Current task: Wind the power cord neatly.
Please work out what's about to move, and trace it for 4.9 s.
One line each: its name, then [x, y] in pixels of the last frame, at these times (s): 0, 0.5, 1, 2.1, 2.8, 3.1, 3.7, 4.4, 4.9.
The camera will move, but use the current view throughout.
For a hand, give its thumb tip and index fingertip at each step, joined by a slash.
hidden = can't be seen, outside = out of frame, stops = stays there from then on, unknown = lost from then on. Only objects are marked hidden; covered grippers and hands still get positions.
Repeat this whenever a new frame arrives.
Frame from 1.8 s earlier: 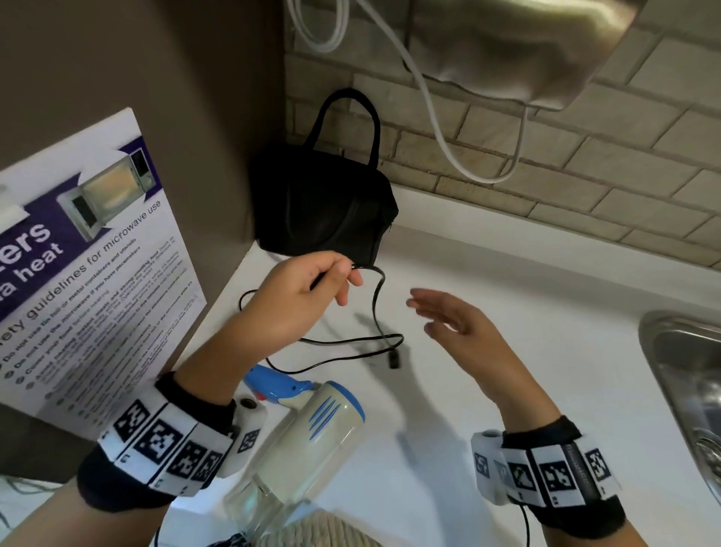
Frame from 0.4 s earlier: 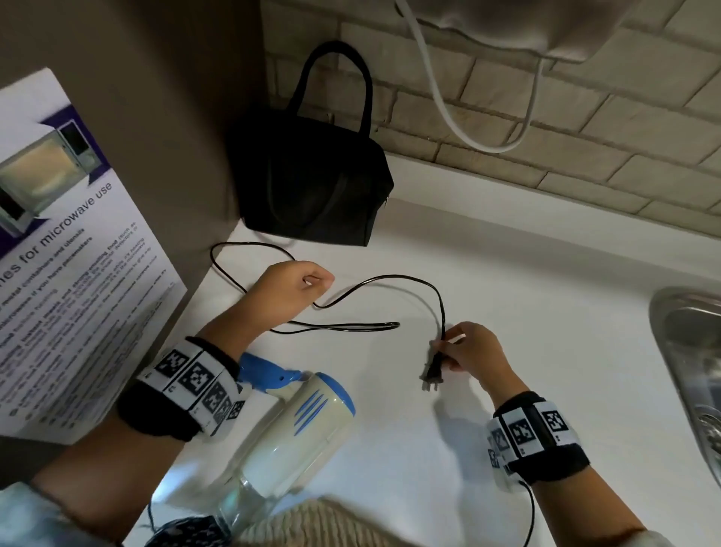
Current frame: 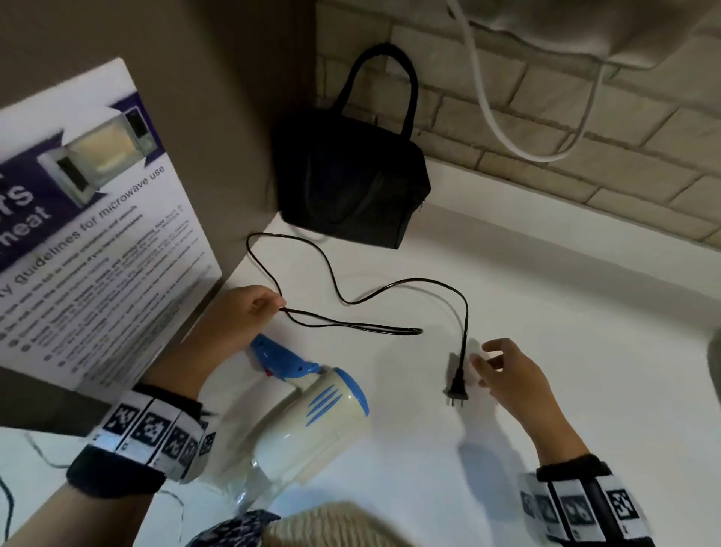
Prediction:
black power cord: [355, 302] [353, 304] [351, 292] [336, 301] [380, 264] [367, 275] [327, 255] [367, 275] [337, 262]
white and blue hair dryer: [306, 429] [306, 429] [312, 448] [281, 409] [304, 430] [320, 442] [318, 429] [321, 439] [321, 433]
left hand: [277, 301]/[283, 305] [258, 317]/[249, 319] [353, 280]/[362, 320] [314, 169]/[379, 180] [362, 182]/[416, 223] [359, 201]/[421, 250] [324, 196]/[355, 171] [371, 225]/[414, 264] [343, 193]/[393, 214]
right hand: [474, 355]/[482, 351] [416, 395]/[410, 381] [408, 279]/[368, 248] [374, 355]/[350, 344] [413, 144]/[398, 166] [370, 132]/[371, 150] [350, 295]/[340, 302] [380, 173]/[385, 177] [347, 284]/[334, 304]

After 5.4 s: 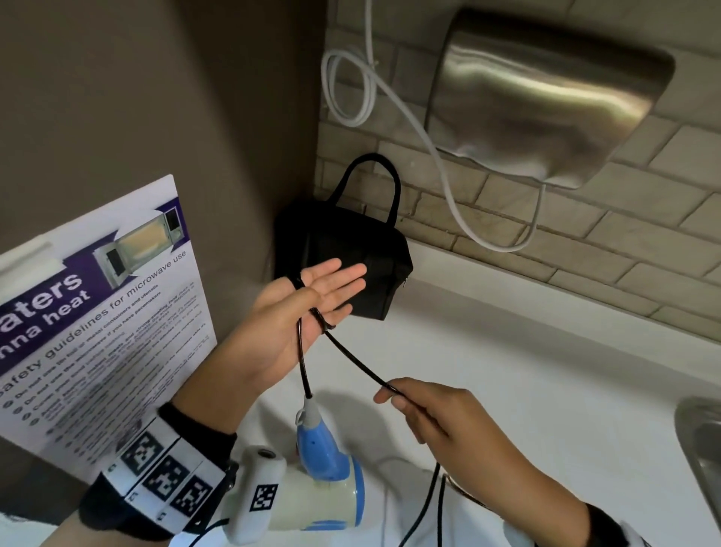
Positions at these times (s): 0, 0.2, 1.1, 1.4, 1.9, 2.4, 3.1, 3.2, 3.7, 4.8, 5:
black power cord: [322, 324] [331, 337] [331, 324] [318, 310] [357, 356] [363, 366] [378, 344] [378, 337] [364, 329] [295, 308] [331, 327]
white and blue hair dryer: [319, 487] [319, 492] [316, 492] [315, 491] [317, 513] [320, 515] [321, 508] [321, 506] [317, 496] [313, 466] [315, 479]
left hand: [329, 285]/[343, 260] [340, 288]/[358, 279] [347, 291]/[369, 266] [333, 284]/[341, 251] [362, 301]/[411, 359] [375, 315]/[364, 373] [372, 303]/[346, 351] [369, 301]/[355, 338] [339, 287]/[362, 320] [257, 262]/[282, 274] [312, 272]/[335, 289]
right hand: [394, 399]/[373, 404] [410, 377]/[398, 388] [342, 386]/[329, 388] [375, 389]/[368, 395] [382, 293]/[378, 309] [370, 309]/[361, 350] [360, 344]/[363, 334] [364, 330]/[367, 326] [364, 309]/[367, 325] [412, 530]/[380, 507] [398, 428]/[377, 423]

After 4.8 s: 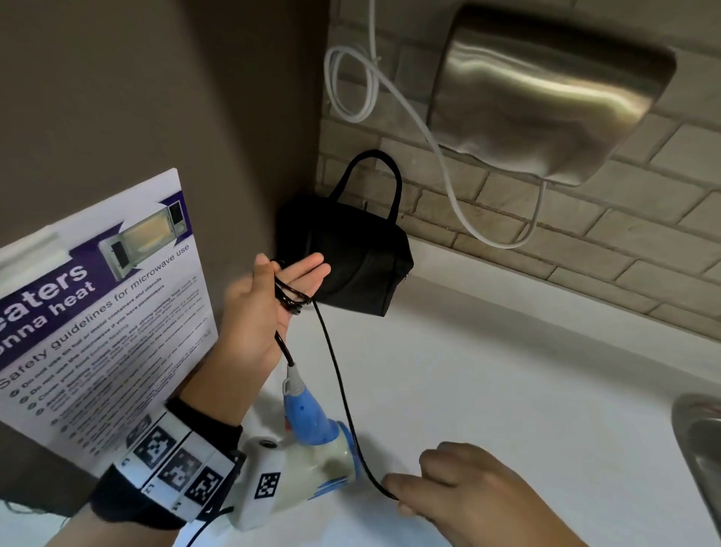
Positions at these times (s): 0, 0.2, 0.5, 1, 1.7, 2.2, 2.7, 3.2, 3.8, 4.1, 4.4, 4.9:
black power cord: [297, 301] [334, 320] [358, 342] [337, 318] [332, 323] [370, 343] [366, 343] [364, 351] [366, 332] [367, 334] [369, 336] [358, 346]
white and blue hair dryer: [315, 457] [317, 469] [326, 491] [317, 477] [317, 448] [314, 460] [315, 455] [313, 451] stops
left hand: [260, 256]/[285, 268] [315, 266]/[337, 283] [358, 299]/[373, 330] [310, 280]/[331, 297] [308, 269]/[331, 285] [348, 300]/[369, 334] [346, 299]/[346, 330] [349, 297]/[345, 332] [354, 305]/[359, 321] [355, 313]/[353, 332] [364, 320]/[374, 337] [342, 312]/[341, 335]
right hand: [412, 520]/[381, 497] [400, 417]/[380, 412] [408, 202]/[399, 216] [371, 345]/[365, 352] [426, 397]/[411, 401] [379, 270]/[381, 291] [391, 316]/[360, 325] [365, 344]/[348, 339] [392, 297]/[381, 318] [386, 315]/[382, 325] [389, 318]/[379, 324] [418, 338]/[405, 353]

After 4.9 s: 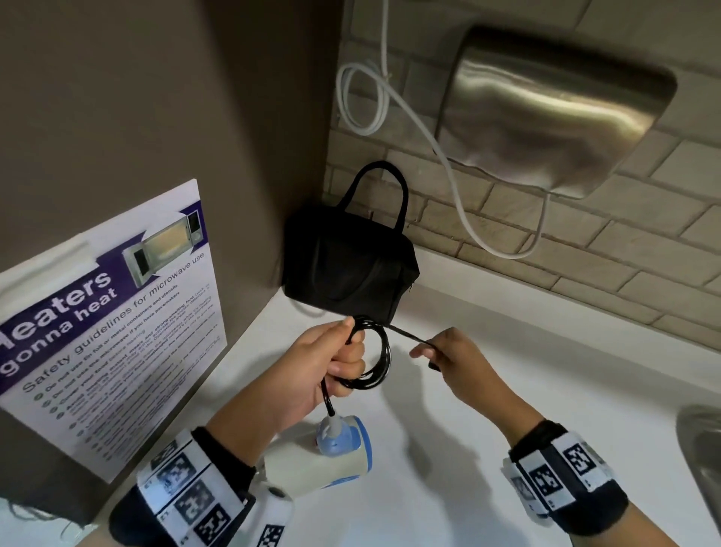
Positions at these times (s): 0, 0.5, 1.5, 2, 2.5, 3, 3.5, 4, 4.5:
black power cord: [367, 353] [370, 347] [370, 356] [347, 324] [358, 334] [342, 322] [344, 318] [326, 312] [356, 329]
white and blue hair dryer: [322, 456] [323, 455] [333, 451] [329, 449] [332, 449] [329, 446] [331, 448] [321, 439] [328, 444]
left hand: [353, 319]/[353, 343] [347, 315]/[356, 337] [360, 309]/[363, 340] [333, 294]/[334, 317] [350, 302]/[345, 328] [328, 284]/[333, 306] [350, 291]/[345, 307] [331, 280]/[326, 298] [366, 299]/[349, 326]
right hand: [426, 346]/[412, 361] [395, 333]/[384, 330] [371, 328]/[360, 348] [404, 376]/[365, 357] [423, 414]/[409, 432] [420, 393]/[412, 414] [387, 404]/[376, 429] [405, 416]/[398, 439] [429, 389]/[420, 392]

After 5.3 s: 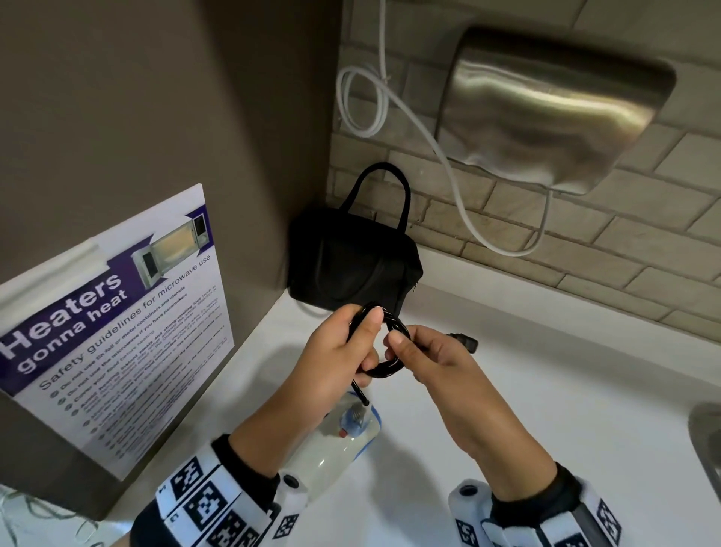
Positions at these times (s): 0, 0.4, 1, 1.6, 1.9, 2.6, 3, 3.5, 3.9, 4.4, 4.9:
black power cord: [380, 342] [386, 335] [367, 324] [379, 336] [387, 343] [378, 329] [399, 346] [399, 350] [388, 334] [380, 327] [363, 320]
left hand: [380, 311]/[379, 339] [380, 311]/[383, 342] [343, 289]/[350, 316] [360, 303]/[358, 331] [367, 305]/[372, 332] [354, 294]/[360, 318] [377, 314]/[381, 341] [392, 321]/[394, 348] [377, 301]/[380, 311] [375, 298]/[371, 313] [367, 292]/[366, 305]
right hand: [393, 332]/[385, 353] [401, 325]/[393, 341] [420, 333]/[419, 368] [475, 328]/[487, 308] [469, 340]/[490, 316] [412, 381]/[395, 369] [439, 324]/[419, 324] [424, 323]/[392, 341] [395, 334]/[377, 331] [376, 354]/[364, 336] [390, 368]/[366, 366]

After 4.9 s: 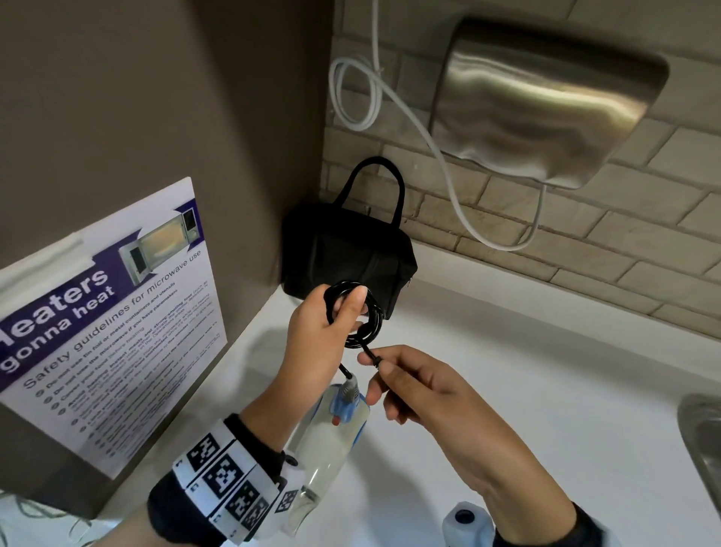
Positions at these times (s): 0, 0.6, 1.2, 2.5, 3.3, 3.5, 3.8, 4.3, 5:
black power cord: [356, 316] [354, 321] [360, 325] [361, 336] [378, 334] [379, 336] [386, 340] [380, 337] [350, 307]
left hand: [360, 288]/[360, 300] [360, 292]/[365, 304] [368, 294]/[374, 305] [357, 295]/[366, 311] [361, 293]/[385, 305] [366, 295]/[381, 315] [379, 306]/[391, 326] [376, 303]/[378, 330] [348, 272]/[356, 283]
right hand: [384, 363]/[359, 362] [385, 389]/[373, 408] [404, 370]/[384, 363] [371, 379]/[351, 362] [380, 356]/[391, 327] [393, 363]/[393, 309] [368, 342]/[383, 317] [388, 350]/[390, 326] [355, 390]/[364, 386]

